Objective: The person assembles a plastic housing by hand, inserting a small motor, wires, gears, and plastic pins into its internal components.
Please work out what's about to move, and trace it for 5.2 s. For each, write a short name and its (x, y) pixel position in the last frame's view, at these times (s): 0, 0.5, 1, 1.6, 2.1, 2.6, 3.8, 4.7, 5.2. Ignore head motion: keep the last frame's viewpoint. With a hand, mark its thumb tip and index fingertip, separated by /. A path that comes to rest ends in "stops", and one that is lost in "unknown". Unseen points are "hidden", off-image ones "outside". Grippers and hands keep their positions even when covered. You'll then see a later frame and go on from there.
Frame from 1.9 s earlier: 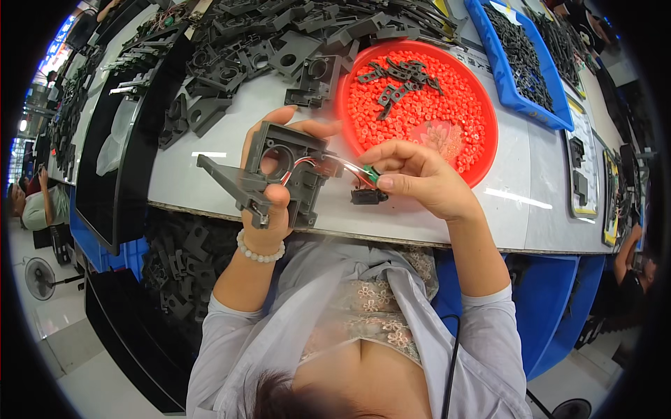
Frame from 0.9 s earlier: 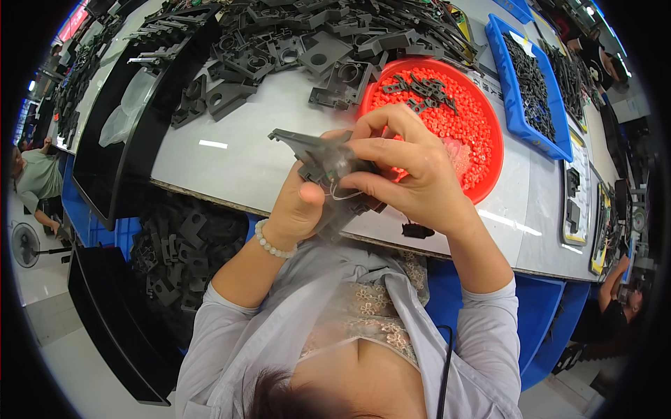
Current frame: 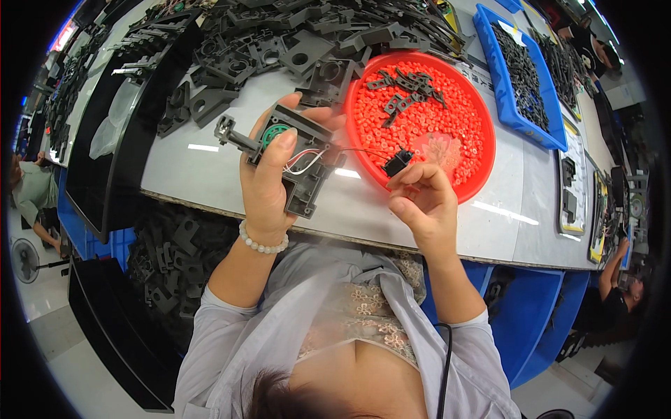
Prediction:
dark gray plastic housing with lever arm: (296, 157) (301, 167) (310, 172) (309, 178) (297, 179) (304, 178) (272, 153) (304, 161) (288, 163)
round green wired motor: (276, 135) (288, 150) (303, 159) (298, 165) (281, 167) (289, 167) (262, 134) (286, 135) (272, 143)
small black wired switch box: (397, 162) (361, 193) (351, 182) (347, 179) (336, 180) (341, 175) (296, 156) (308, 165) (316, 170)
left hand: (290, 130)/(301, 97) (303, 143)/(299, 104) (318, 154)/(312, 110) (313, 158)/(307, 116) (293, 162)/(292, 120) (299, 161)/(297, 122) (257, 125)/(276, 102) (292, 139)/(307, 106) (273, 144)/(290, 110)
right hand: (389, 201)/(401, 177) (364, 199)/(368, 201) (339, 206)/(345, 209) (335, 201)/(320, 180) (328, 207)/(329, 164) (340, 189)/(349, 161) (574, 194)/(578, 191) (490, 208)/(513, 171) (497, 205)/(522, 170)

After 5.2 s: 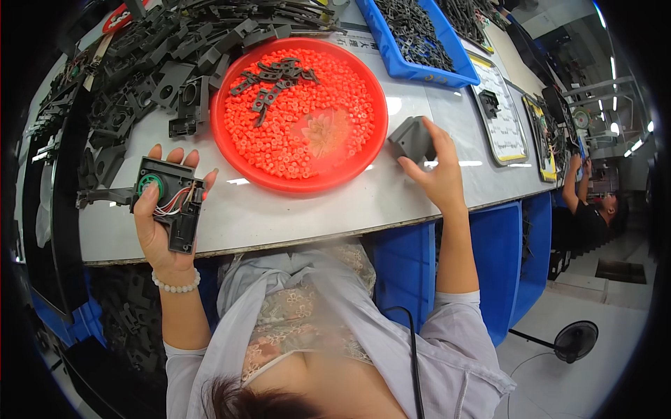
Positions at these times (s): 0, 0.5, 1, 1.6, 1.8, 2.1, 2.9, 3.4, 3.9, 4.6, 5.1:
dark gray plastic housing with lever arm: (171, 199) (190, 203) (193, 205) (201, 204) (204, 207) (203, 209) (191, 204) (192, 211) (185, 213) (194, 218) (192, 213)
round green wired motor: (151, 186) (171, 189) (173, 187) (182, 190) (185, 192) (183, 194) (177, 189) (190, 197) hidden hidden hidden
small black wired switch box: (197, 196) (222, 199) (224, 198) (227, 202) (231, 205) (231, 207) (223, 198) hidden hidden hidden hidden
gray plastic housing cover: (413, 139) (350, 149) (412, 171) (409, 161) (410, 166) (403, 171) (425, 167) (232, 198) (227, 207) (200, 210) (195, 208)
left hand: (149, 187)/(161, 148) (165, 190)/(181, 149) (176, 190)/(189, 150) (176, 188)/(193, 151) (178, 190)/(195, 155) (177, 195)/(196, 154) (122, 205)/(185, 147) (138, 248)/(191, 157) (156, 251)/(203, 155) (141, 240)/(190, 160) (128, 224)/(182, 162)
right hand: (408, 163)/(426, 118) (403, 168)/(333, 101) (429, 194)/(418, 141) (404, 180)/(418, 142) (404, 178)/(420, 146) (424, 191)/(406, 154) (423, 178)/(428, 146) (247, 226)/(233, 162) (239, 229)/(225, 167) (241, 259)/(229, 164) (235, 260)/(229, 169)

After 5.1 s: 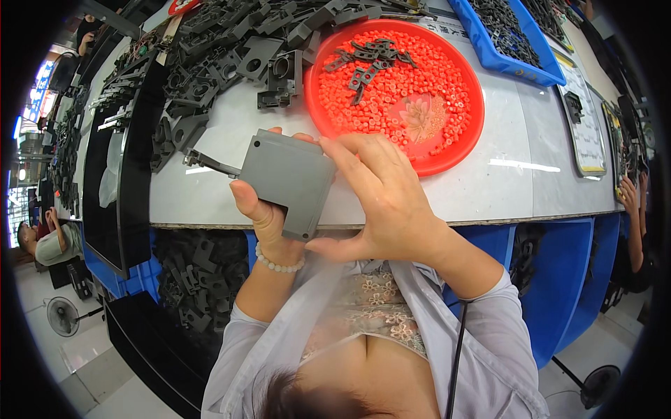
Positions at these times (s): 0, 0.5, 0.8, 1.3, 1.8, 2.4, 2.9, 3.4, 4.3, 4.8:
dark gray plastic housing with lever arm: (285, 183) (281, 190) (275, 186) (266, 170) (264, 159) (99, 151) (126, 127) (118, 132) hidden hidden
gray plastic housing cover: (288, 178) (282, 185) (278, 183) (258, 168) (274, 159) (102, 150) hidden hidden hidden hidden
dark gray housing shell with round hole: (281, 80) (281, 80) (281, 80) (281, 80) (281, 80) (281, 80) (281, 80) (281, 80) (269, 142) (275, 142)
left hand: (210, 189)/(277, 131) (233, 190)/(262, 125) (222, 198)/(259, 128) (215, 170)/(262, 132) (247, 164)/(274, 128) (98, 150)/(95, 149) (129, 133)/(123, 119) (95, 150)/(81, 152) (256, 179)/(254, 161) (289, 171)/(260, 131)
right hand: (324, 236)/(331, 142) (309, 205)/(311, 148) (293, 195)/(308, 168) (271, 218)/(292, 135) (308, 199)/(308, 129) (365, 212)/(357, 190) (376, 215)/(366, 193) (359, 210)/(349, 196) (508, 67)/(506, 60) (415, 10)/(412, 5)

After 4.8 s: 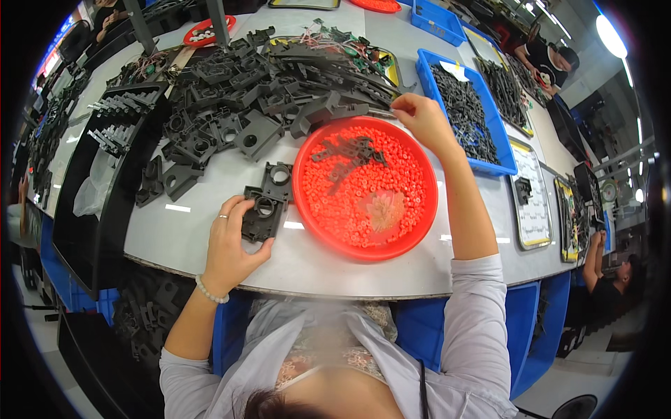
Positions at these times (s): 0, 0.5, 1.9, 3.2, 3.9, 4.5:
dark gray housing shell with round hole: (261, 215) (254, 226) (250, 228) (295, 247) (286, 256) (289, 248)
long gray lever arm with wires: hidden hidden outside (320, 208) (316, 227) (300, 246)
left hand: (268, 241)/(250, 202) (262, 258)/(248, 226) (261, 259)/(231, 210) (296, 265)/(308, 207) (302, 277)/(307, 216) (323, 288)/(313, 242)
right hand: (398, 112)/(396, 106) (381, 73)/(384, 65) (354, 1)/(359, 6) (340, 224)/(334, 209) (329, 244)/(325, 226) (322, 264)/(316, 247)

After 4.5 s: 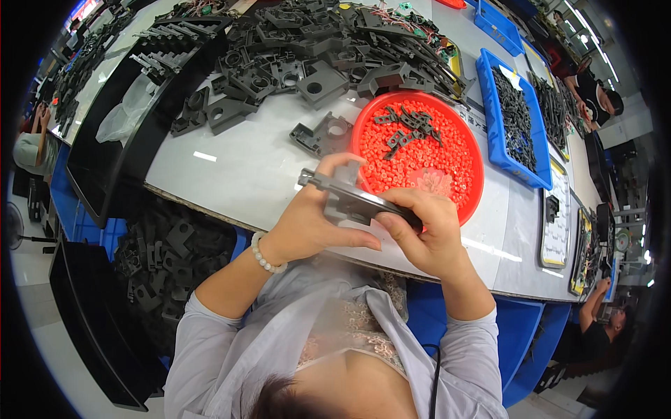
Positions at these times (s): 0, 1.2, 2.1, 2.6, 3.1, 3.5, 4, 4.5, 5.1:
dark gray housing shell with round hole: (344, 199) (312, 201) hidden hidden (310, 200) (311, 200) (313, 199) (312, 199) (302, 197)
long gray lever arm with wires: (359, 198) (298, 183) hidden hidden (291, 197) (291, 196) (293, 194) (293, 193) (271, 192)
small green wired circuit board: hidden (354, 204) hidden hidden (350, 211) (350, 211) (352, 211) (352, 211) (344, 214)
left hand: (372, 248)/(370, 197) (333, 202)/(328, 166) unknown
right hand: (379, 221)/(380, 200) (427, 142)/(418, 134) (440, 174)/(439, 167) (448, 174)/(445, 167) (433, 195)/(431, 189) (440, 185)/(437, 177) (437, 182)/(433, 177) (434, 190)/(429, 180) (438, 194)/(432, 180)

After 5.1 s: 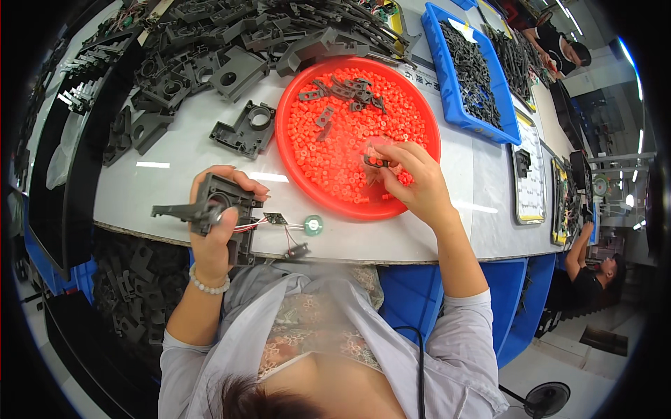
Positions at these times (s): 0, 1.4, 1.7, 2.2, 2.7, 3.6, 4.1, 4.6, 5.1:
dark gray housing shell with round hole: (225, 209) (239, 208) (242, 209) (241, 208) (233, 210) (212, 217) (246, 211) (248, 203) (223, 195)
long gray lever arm with wires: (191, 213) (219, 209) (221, 211) (220, 209) (209, 218) (179, 243) (241, 235) (248, 221) (168, 187)
small black two-hole bracket: (377, 161) (371, 160) (372, 160) (372, 160) (373, 159) (325, 207) (284, 209) (275, 203) (265, 195)
small red plastic pin: (385, 163) hidden hidden hidden hidden (328, 206) (312, 203) (293, 200) (269, 195)
small red plastic pin: (374, 160) hidden hidden hidden hidden hidden (279, 210) (271, 204) (260, 195)
small green wired circuit board: (275, 218) (282, 239) (277, 248) (274, 247) hidden hidden hidden hidden (264, 235)
left hand: (236, 207)/(234, 167) (258, 209)/(245, 168) stops
right hand: (388, 168)/(377, 154) (385, 161)/(378, 149) (362, 154)/(363, 148) (382, 157)/(380, 157) (382, 158)/(381, 155) (348, 216)/(338, 206) (311, 231)/(298, 216) (300, 228)/(291, 208) (299, 224)/(298, 173)

